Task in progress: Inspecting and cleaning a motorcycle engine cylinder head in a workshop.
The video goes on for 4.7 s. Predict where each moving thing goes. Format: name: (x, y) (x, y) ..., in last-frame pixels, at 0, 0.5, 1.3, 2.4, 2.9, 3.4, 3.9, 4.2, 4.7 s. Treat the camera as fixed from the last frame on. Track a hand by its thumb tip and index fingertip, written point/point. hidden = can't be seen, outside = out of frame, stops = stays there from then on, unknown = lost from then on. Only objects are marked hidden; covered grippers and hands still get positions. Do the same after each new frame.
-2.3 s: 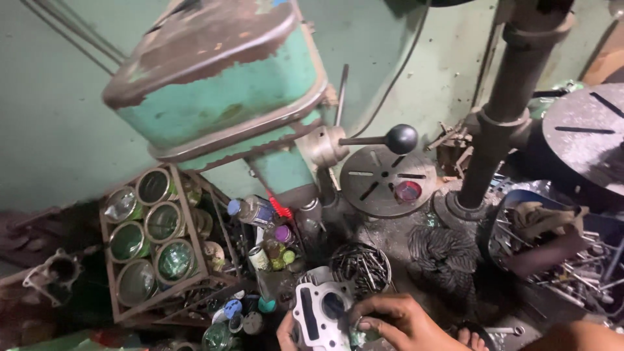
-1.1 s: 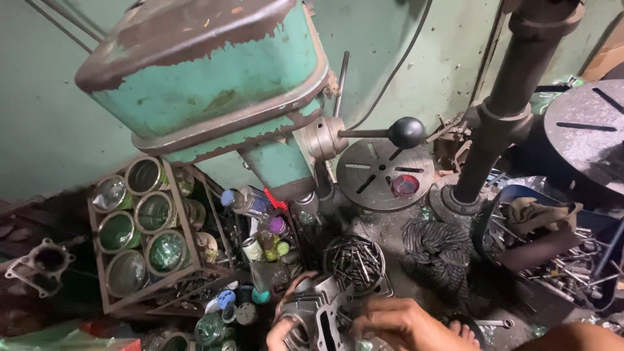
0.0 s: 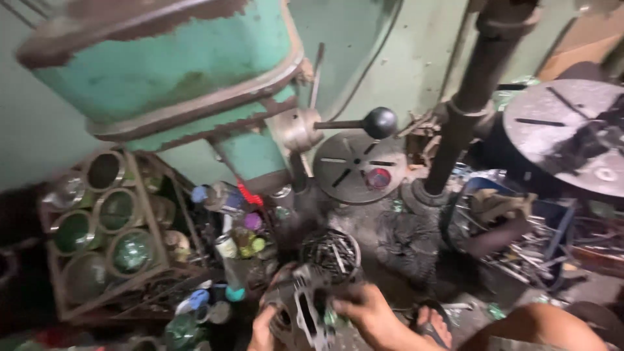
grey metal motorcycle cylinder head: (302, 310) (337, 317) hidden (346, 329) (342, 320) (342, 309) (383, 279) (392, 284) (389, 288)
crumpled green plastic piece: (331, 316) hidden hidden hidden hidden hidden (369, 265) (373, 267) (374, 271)
left hand: (277, 300)/(293, 266) (341, 331)/(333, 295) (343, 333)/(341, 310) (203, 165)/(191, 156) (193, 117)/(188, 97) (313, 286)/(316, 273) (361, 306)/(366, 285) (355, 308)/(361, 289) (360, 309)/(359, 295)
right hand: (337, 305)/(330, 300) (342, 318)/(341, 312) (346, 321)/(348, 294) (343, 324)/(355, 314) (346, 343)/(357, 299) (368, 339)/(341, 264) (413, 268)/(387, 262) (421, 271)/(398, 261) (419, 272)/(391, 264)

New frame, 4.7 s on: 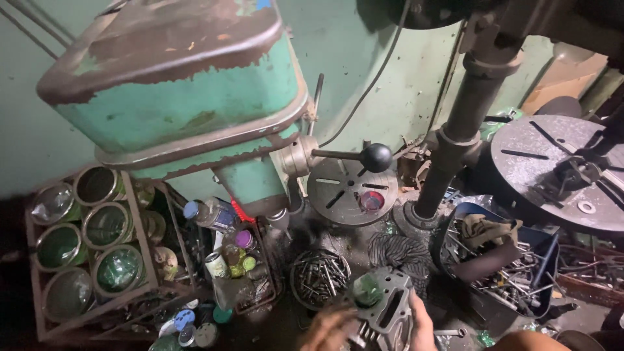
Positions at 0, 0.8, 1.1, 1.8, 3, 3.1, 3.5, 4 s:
grey metal motorcycle cylinder head: (382, 308) (374, 329) (373, 330) (382, 334) (345, 324) (340, 323) (329, 298) (329, 310)
crumpled green plastic piece: (367, 290) (346, 334) (345, 336) (352, 345) (335, 328) (325, 327) (332, 308) (341, 322)
left hand: (353, 331)/(352, 316) (338, 350)/(340, 328) (339, 350)/(338, 328) outside/(344, 334) unknown
right hand: (412, 292)/(384, 283) (392, 315)/(362, 294) (389, 312)/(359, 298) (398, 316)/(380, 298) (379, 319)/(361, 291) (369, 327)/(365, 292) (363, 315)/(359, 294) (346, 343)/(341, 307)

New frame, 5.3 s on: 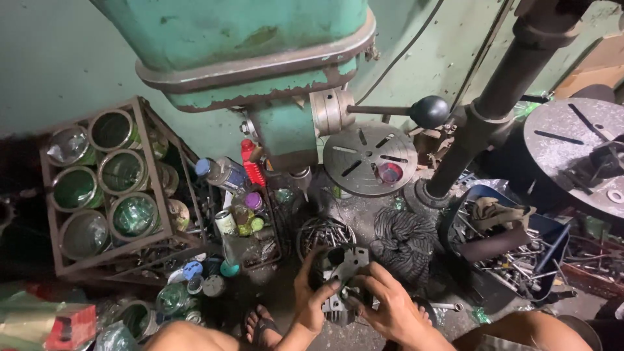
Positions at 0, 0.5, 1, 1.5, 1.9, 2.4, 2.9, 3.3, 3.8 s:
grey metal motorcycle cylinder head: (343, 281) (358, 283) (372, 281) stops
crumpled green plastic piece: (349, 292) (356, 280) (370, 285) stops
left hand: (334, 284)/(325, 247) (337, 273)/(331, 249) (362, 295)/(363, 278) (358, 294)/(359, 278) (360, 293)/(358, 276) stops
right hand: (352, 304)/(352, 279) (376, 270)/(368, 255) (382, 268)/(385, 251) (378, 271)/(382, 252) (378, 269)/(386, 250) (378, 272)/(389, 251) (380, 272)/(390, 251) stops

